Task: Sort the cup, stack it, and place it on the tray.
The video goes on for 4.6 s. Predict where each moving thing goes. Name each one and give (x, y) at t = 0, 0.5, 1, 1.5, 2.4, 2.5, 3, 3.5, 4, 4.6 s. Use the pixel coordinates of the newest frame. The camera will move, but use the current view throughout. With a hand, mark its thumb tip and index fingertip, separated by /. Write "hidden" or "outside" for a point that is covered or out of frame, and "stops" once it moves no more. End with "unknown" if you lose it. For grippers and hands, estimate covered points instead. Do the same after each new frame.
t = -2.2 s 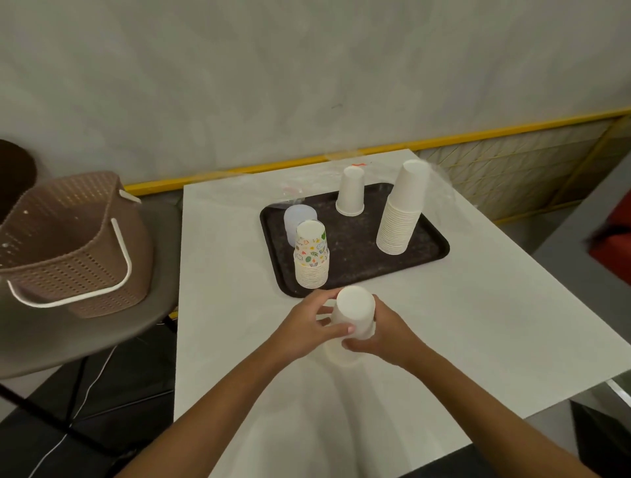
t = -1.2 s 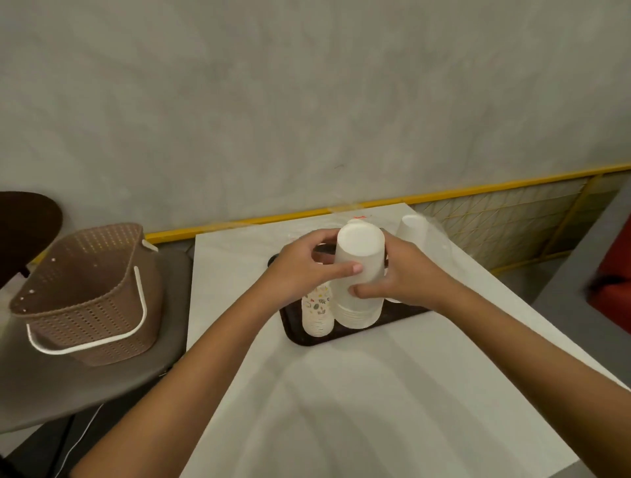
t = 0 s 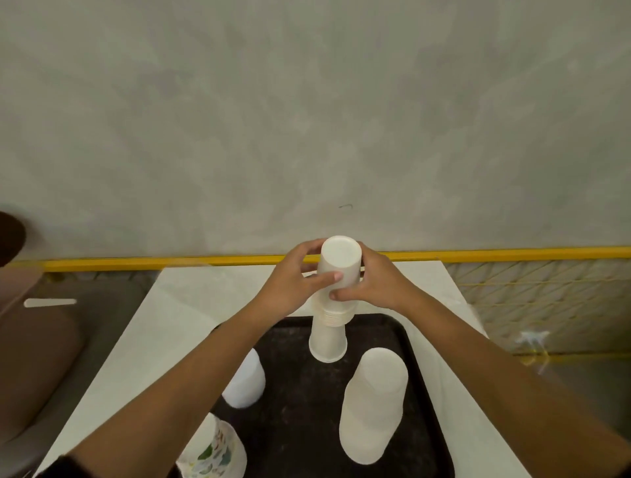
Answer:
short stack of white paper cups: (337, 279) (332, 325) stops
stack of translucent plastic cups: (245, 379) (245, 379) (245, 379) (245, 379) (245, 379) (245, 379) (245, 379) (241, 371) (272, 394) (292, 423)
left hand: (344, 271)/(331, 238) (336, 303)/(323, 280) (336, 321)/(327, 303) (329, 413)/(326, 387) outside/(145, 452) outside/(157, 436) (161, 413)/(174, 391) (219, 357)/(225, 359) (252, 382)/(255, 383) (264, 394)/(270, 394)
right hand: (326, 293)/(332, 244) (320, 332)/(327, 292) (386, 339)/(388, 317) (427, 411)/(423, 386) outside/(284, 462) outside/(266, 455) (253, 404)/(266, 385) (253, 355)/(273, 355) (277, 387)/(290, 385) (299, 418)/(318, 415)

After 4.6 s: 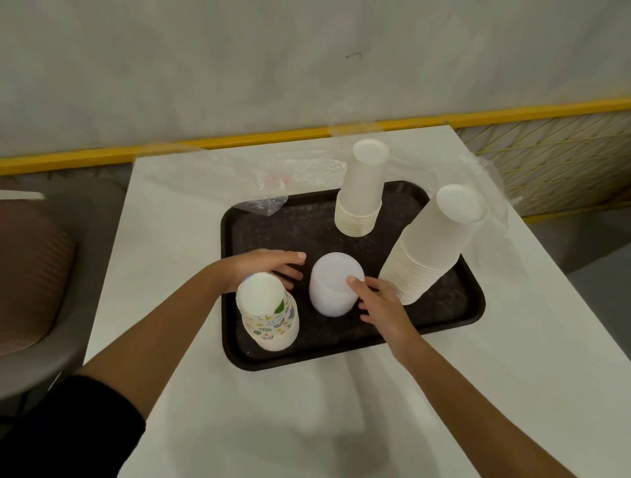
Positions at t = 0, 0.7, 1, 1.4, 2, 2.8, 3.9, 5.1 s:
short stack of white paper cups: (362, 188) (362, 188) (362, 188) (362, 188) (362, 188) (362, 188) (364, 188) (440, 202)
stack of floral paper cups: (267, 311) (268, 317) (261, 296) (256, 244) (253, 233) (271, 229) stops
left hand: (310, 260)/(309, 262) (266, 315)/(265, 267) (258, 290)/(256, 241) (254, 230)/(245, 188) (253, 218)/(235, 176) (394, 189)/(379, 158) (373, 163)/(341, 135) (447, 167)/(428, 155)
right hand: (348, 276)/(359, 274) (267, 327)/(279, 267) (252, 309)/(261, 255) (248, 255)/(257, 208) (263, 239)/(276, 193) (457, 197)/(473, 129) (362, 198)/(363, 162) (425, 215)/(433, 175)

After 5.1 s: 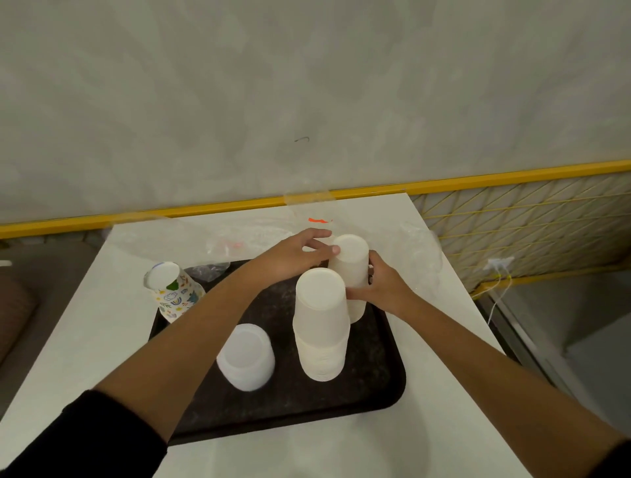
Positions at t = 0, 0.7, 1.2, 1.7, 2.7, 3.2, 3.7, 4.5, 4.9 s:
short stack of white paper cups: (351, 276) (343, 271) (343, 271) (343, 271) (325, 282) (328, 280) (337, 280) stops
tall stack of white paper cups: (321, 323) (318, 328) (276, 289) (250, 275) (249, 278) (253, 276) (254, 276) (256, 275) (260, 275)
stack of floral paper cups: (175, 292) (175, 292) (175, 292) (175, 292) (175, 292) (175, 292) (175, 292) (178, 301) (186, 304)
left hand: (340, 246)/(335, 232) (323, 308)/(328, 266) (277, 267)/(271, 221) (246, 249)/(240, 210) (251, 250)/(236, 212) (255, 247)/(242, 213) (254, 247)/(234, 206) (182, 287)/(169, 257) (188, 291)/(177, 262)
right hand: (333, 289)/(350, 248) (297, 333)/(313, 271) (252, 289)/(275, 239) (226, 274)/(250, 227) (312, 274)/(337, 238) (315, 271)/(340, 236) (319, 270)/(353, 230) (228, 270)/(258, 227) (232, 270)/(262, 227)

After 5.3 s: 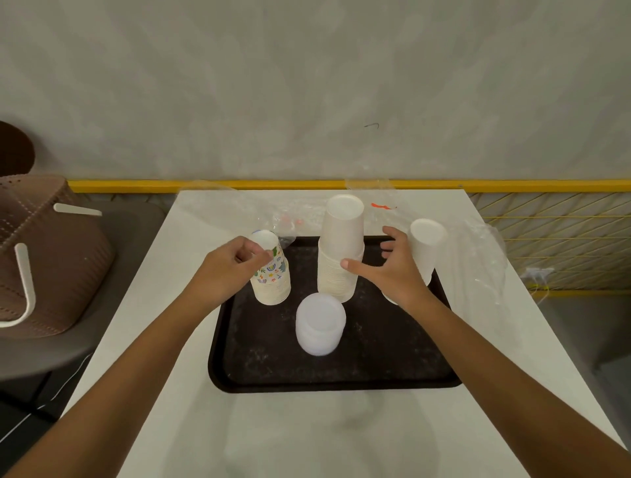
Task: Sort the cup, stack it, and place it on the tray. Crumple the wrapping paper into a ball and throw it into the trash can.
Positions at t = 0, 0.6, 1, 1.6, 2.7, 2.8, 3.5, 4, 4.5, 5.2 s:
stack of translucent plastic cups: (320, 324) (321, 323) (333, 328) (343, 332) stops
clear plastic wrapper: (483, 264) (483, 264) (483, 264) (483, 264) (483, 264) (483, 264) (488, 321) (493, 378) (369, 405) (139, 422)
left hand: (269, 248)/(262, 252) (311, 312)/(301, 311) (322, 317)/(313, 315) (334, 319)/(322, 315) (418, 296)/(410, 284) (442, 296)/(433, 287) (525, 339)/(474, 327) (476, 392)/(485, 397) (284, 434)/(273, 438) (53, 428)/(75, 430)
right hand: (342, 258)/(381, 225) (337, 299)/(342, 308) (349, 309)/(353, 315) (361, 317)/(362, 321) (457, 305)/(505, 278) (462, 310)/(500, 292) (508, 402)/(504, 396) (551, 402)/(547, 388) (391, 447)/(379, 444) (150, 436)/(112, 457)

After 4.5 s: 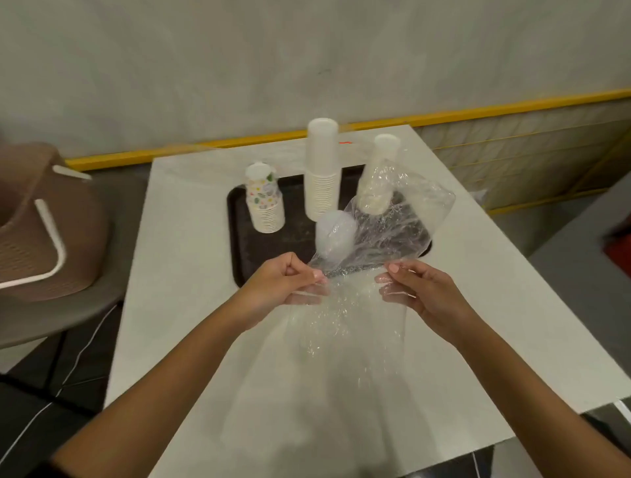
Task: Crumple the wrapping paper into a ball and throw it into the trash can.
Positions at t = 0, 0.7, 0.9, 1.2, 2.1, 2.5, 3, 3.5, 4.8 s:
clear plastic wrapper: (370, 261) (196, 316) (195, 347) (201, 326) (193, 337) (170, 328) (175, 326) (69, 370) (130, 460)
left hand: (320, 274)/(313, 277) (139, 317)/(154, 320) (123, 314)/(169, 346) (172, 342)/(172, 316) (161, 327)/(170, 321) (140, 332)/(141, 322) (144, 344)/(155, 322) outside/(28, 378) outside
right hand: (390, 267)/(382, 267) (220, 303)/(201, 310) (228, 305)/(200, 318) (207, 288)/(211, 293) (224, 333)/(192, 340) (169, 326)/(162, 320) (158, 305)/(154, 313) (53, 369)/(55, 348) (124, 459)/(125, 453)

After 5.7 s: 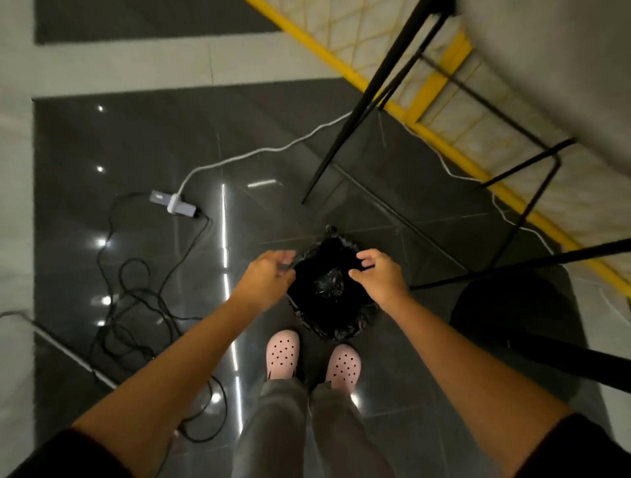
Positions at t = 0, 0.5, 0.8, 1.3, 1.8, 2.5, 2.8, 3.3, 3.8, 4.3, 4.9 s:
left hand: (290, 270)/(294, 251) (494, 248)/(534, 224) unknown
right hand: (351, 267)/(357, 253) (599, 303)/(603, 249) unknown

